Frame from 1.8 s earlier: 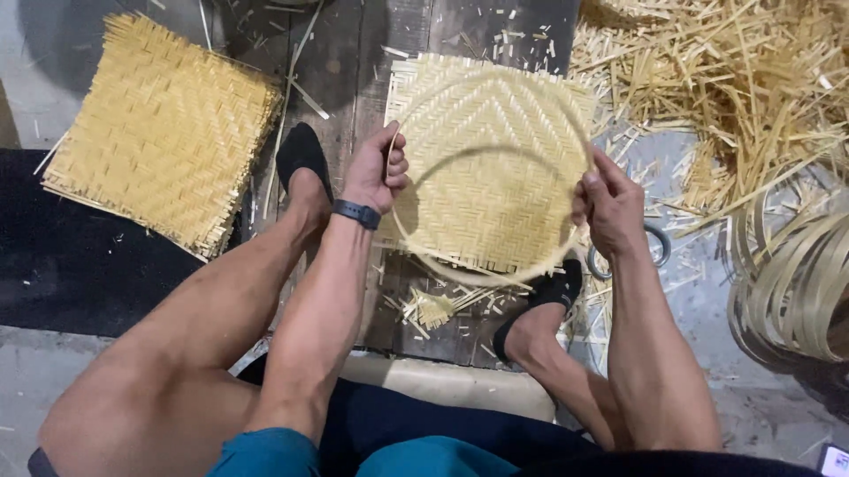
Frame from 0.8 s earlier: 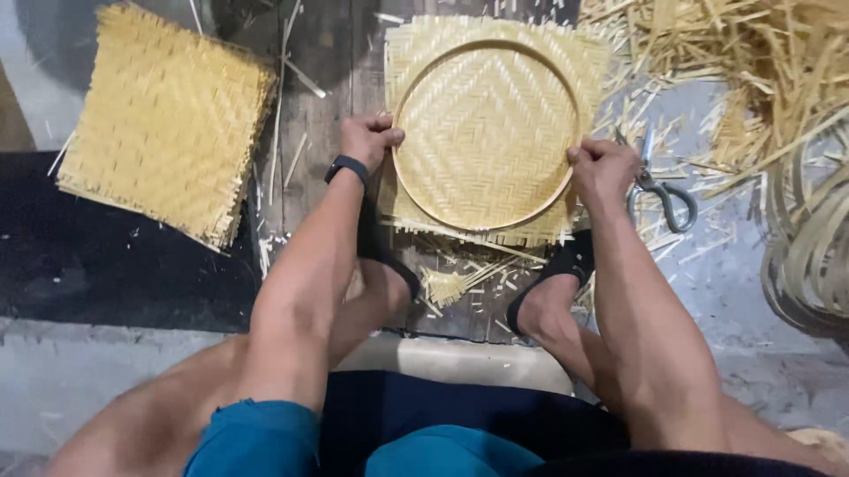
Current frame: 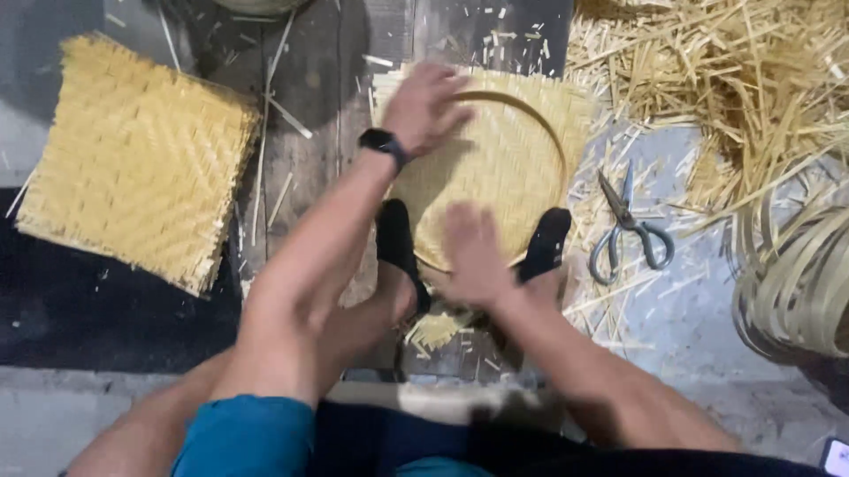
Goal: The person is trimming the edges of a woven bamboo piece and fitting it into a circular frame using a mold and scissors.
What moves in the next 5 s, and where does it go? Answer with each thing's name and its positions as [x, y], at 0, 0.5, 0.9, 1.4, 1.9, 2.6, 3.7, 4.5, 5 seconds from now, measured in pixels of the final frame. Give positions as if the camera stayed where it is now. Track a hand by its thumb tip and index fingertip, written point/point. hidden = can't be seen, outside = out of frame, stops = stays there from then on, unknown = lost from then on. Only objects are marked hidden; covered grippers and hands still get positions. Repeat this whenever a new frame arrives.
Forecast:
bamboo hoop: [483, 183] [479, 199] [464, 219] [458, 206] [465, 189] [482, 209] [454, 220] [466, 218] [449, 224]
woven bamboo mat: [483, 179] [479, 199] [465, 219] [459, 202] [466, 184] [482, 206] [454, 220] [466, 221] [449, 224]
round wooden mold: hidden hidden hidden hidden hidden [483, 207] [455, 219] [467, 219] [450, 223]
metal scissors: [626, 225] [626, 225] [626, 225] [626, 225] [626, 225] [626, 225] [586, 258] [562, 215] [548, 207]
left hand: [462, 122]/[459, 95] [480, 112]/[474, 115] [461, 118]/[455, 121] [403, 129]/[394, 149] [365, 149]/[362, 152] [339, 132]/[379, 136] [501, 243]/[486, 184] [481, 278]/[512, 225] [511, 247]/[468, 201]
right hand: [441, 261]/[458, 210] [506, 138]/[506, 133] [537, 145]/[531, 151] [535, 145]/[527, 162] [664, 214]/[658, 226] [612, 200]/[574, 195] [573, 271]/[596, 264] [559, 234]/[586, 230] [541, 226]/[578, 218]

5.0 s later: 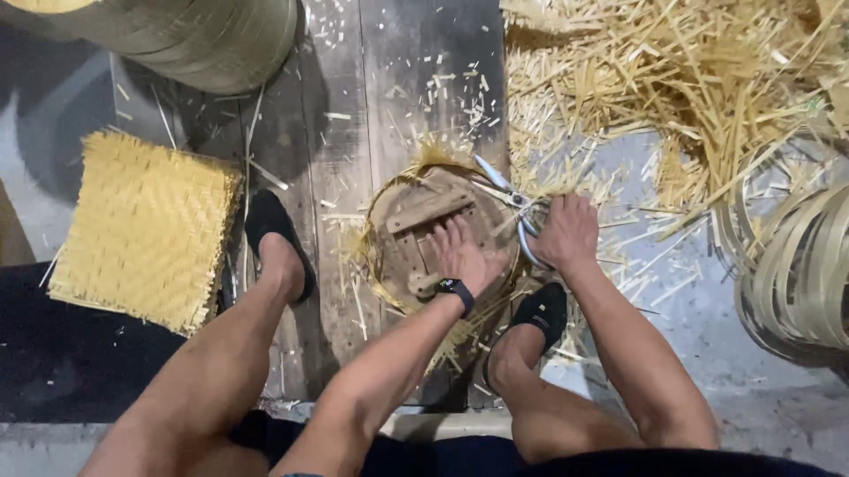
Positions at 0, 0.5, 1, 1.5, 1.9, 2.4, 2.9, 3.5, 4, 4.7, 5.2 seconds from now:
bamboo hoop: [440, 240] [441, 240] [441, 241] [441, 242] [438, 237] [443, 244] [431, 238] [443, 247] [449, 247] [449, 256] [445, 255]
round wooden mold: [440, 238] [441, 239] [440, 240] [440, 243] [438, 238] [442, 245] [431, 237] [442, 246] [449, 246] [448, 256] [444, 255]
metal scissors: [525, 209] [536, 220] [538, 215] [530, 212] [531, 207] [530, 207] [524, 216] [531, 212] [532, 202] [520, 205] [616, 192]
left hand: [503, 254]/[456, 217] [484, 296]/[463, 235] [451, 299]/[465, 251] [487, 241]/[435, 196] [474, 276]/[461, 206] [460, 296]/[476, 229] [478, 254]/[435, 217] [472, 292]/[457, 231] [452, 293]/[469, 244] [436, 309]/[470, 271] [466, 220]/[464, 211]
right hand: [527, 229]/[563, 216] [542, 233]/[563, 224] [545, 230]/[563, 220] [528, 227]/[561, 212] [537, 226]/[559, 214] [532, 228]/[561, 211] [538, 233]/[552, 221] [536, 222]/[558, 207] [560, 218]/[566, 211] [530, 216]/[553, 206] [591, 226]/[640, 208]

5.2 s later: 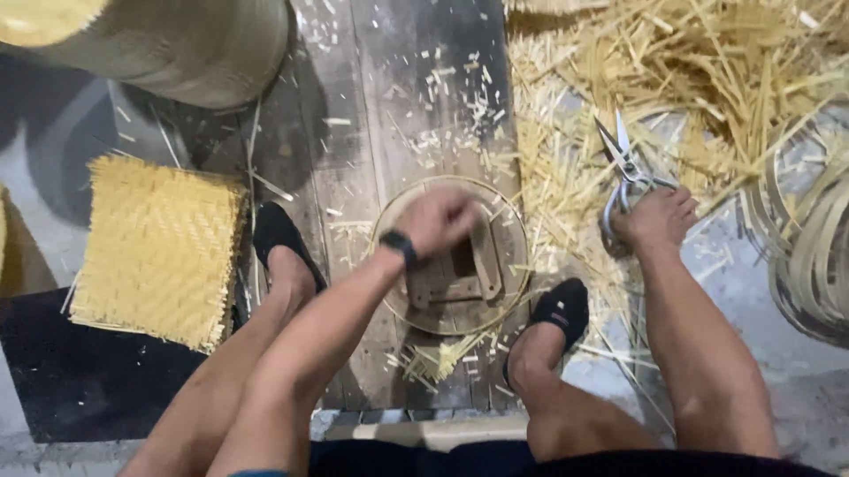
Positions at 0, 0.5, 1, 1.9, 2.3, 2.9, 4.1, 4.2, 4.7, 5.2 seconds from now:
bamboo hoop: [450, 254] [457, 252] [448, 250] [438, 220] [416, 166] [428, 199] outside outside outside hidden
woven bamboo mat: hidden hidden hidden hidden [428, 163] [432, 197] outside outside outside hidden
round wooden mold: [450, 256] [450, 256] [450, 256] [460, 215] [530, 260] [478, 227] stops
woven bamboo mat: [159, 252] [159, 252] [159, 252] [159, 252] [159, 252] [159, 252] [159, 252] [159, 252] [159, 252] [179, 238]
left hand: [470, 218]/[468, 207] [491, 182]/[480, 178] [386, 217]/[382, 212] [416, 262]/[400, 239] [365, 192]/[366, 169] [341, 145]/[356, 165] [101, 44]/[96, 9] [101, 43]/[102, 14] [146, 69]/[86, 13] [241, 255]/[235, 259]
right hand: [607, 213]/[659, 190] [528, 244]/[533, 247] [527, 258]/[529, 258] [489, 227]/[496, 205] [570, 218]/[521, 203] [542, 277]/[526, 273] [552, 285]/[550, 288] [553, 283]/[551, 287] [557, 282]/[554, 282] [554, 282]/[556, 282]

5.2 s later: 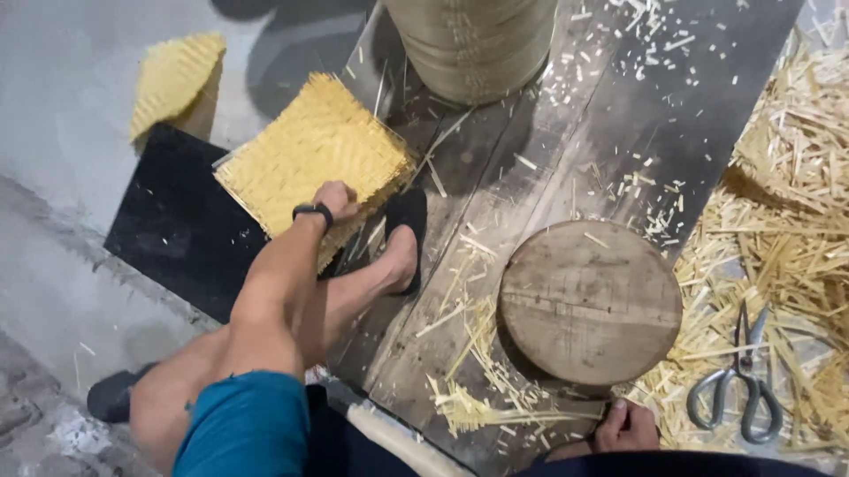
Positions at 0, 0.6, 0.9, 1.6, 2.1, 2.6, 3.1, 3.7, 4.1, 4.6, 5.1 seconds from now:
woven bamboo mat: [313, 162] [335, 130] [584, 269] [604, 300] [635, 330] [588, 296] [578, 293] [619, 342] stops
bamboo hoop: hidden hidden hidden hidden hidden hidden outside outside [730, 311] [668, 289] [613, 281]
left hand: [357, 208]/[348, 208] [349, 137]/[347, 138] [540, 353]/[543, 346] [528, 266]/[515, 260] [595, 369]/[595, 368] [518, 261]/[498, 258] [529, 262]/[508, 223] [639, 253]/[619, 217] [580, 220]/[607, 241] [554, 212]/[552, 230] [532, 241]/[531, 235]
right hand: [621, 405]/[621, 406] [632, 410]/[630, 409] [724, 381]/[685, 360] [625, 347]/[666, 326] [579, 336]/[600, 303] [632, 346]/[669, 317] outside outside [790, 474]/outside [845, 353]/[842, 319] [707, 322]/[722, 306]

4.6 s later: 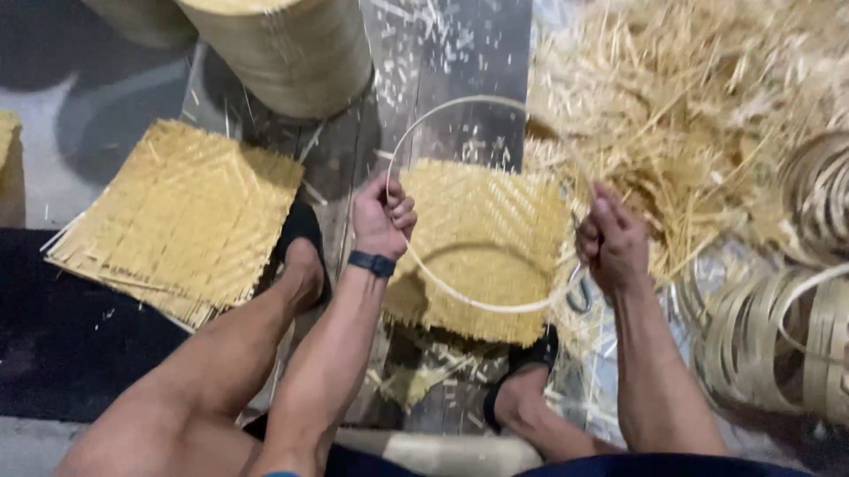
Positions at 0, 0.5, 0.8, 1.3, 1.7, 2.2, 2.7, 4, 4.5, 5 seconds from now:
woven bamboo mat: [475, 249] [475, 249] [475, 249] [475, 249] [469, 221] [489, 217] [472, 238] [451, 239] [448, 252] [449, 260]
bamboo hoop: [488, 204] [456, 220] [450, 226] [452, 234] [455, 243] [459, 243] [464, 254] [451, 240] [448, 253] [447, 265]
left hand: [384, 173]/[388, 190] [380, 210]/[378, 206] [378, 216]/[375, 211] [379, 223]/[372, 219] [419, 198]/[414, 182] [471, 163]/[470, 159] [473, 174]/[466, 182] [367, 199]/[365, 204] [366, 207]/[378, 224] [363, 206]/[371, 209]
right hand: [597, 203]/[589, 182] [527, 224]/[532, 209] [518, 224]/[524, 220] [520, 235]/[526, 232] [484, 268]/[497, 247] [421, 293]/[431, 263] [491, 189]/[492, 178] [607, 229]/[604, 239] [530, 242]/[511, 248] [535, 258]/[512, 253]

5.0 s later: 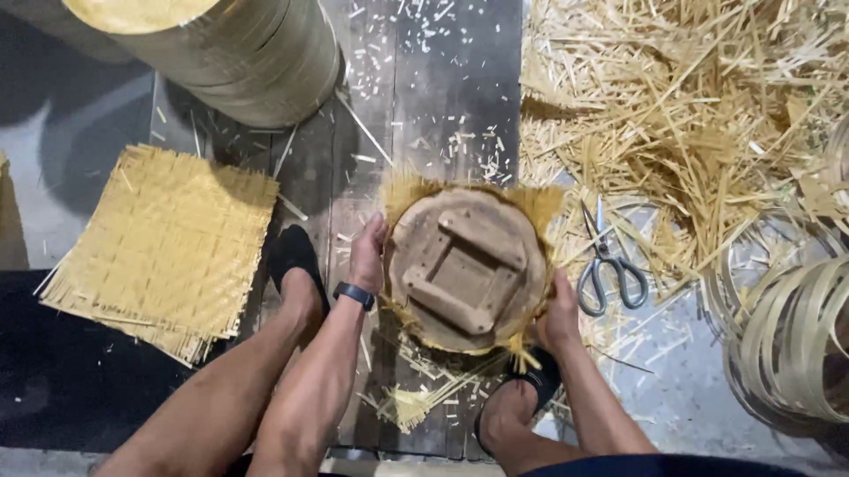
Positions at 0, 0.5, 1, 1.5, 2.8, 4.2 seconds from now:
round wooden mold: [464, 269] [456, 259] [452, 257] [453, 261] [456, 268] [456, 272]
metal scissors: [604, 257] [598, 264] [542, 269] [552, 258] [544, 246] [545, 257]
bamboo hoop: [464, 270] [456, 260] [452, 258] [453, 262] [455, 270] [455, 274]
left hand: [374, 211]/[386, 212] [500, 261]/[450, 221] [493, 275]/[474, 227] [482, 295]/[487, 240] [482, 310]/[469, 257] [486, 313]/[490, 247]
right hand: [563, 263]/[537, 257] [591, 305]/[609, 295] [537, 285]/[561, 277] [556, 275]/[578, 273] [539, 259]/[565, 247] [552, 270]/[567, 264]

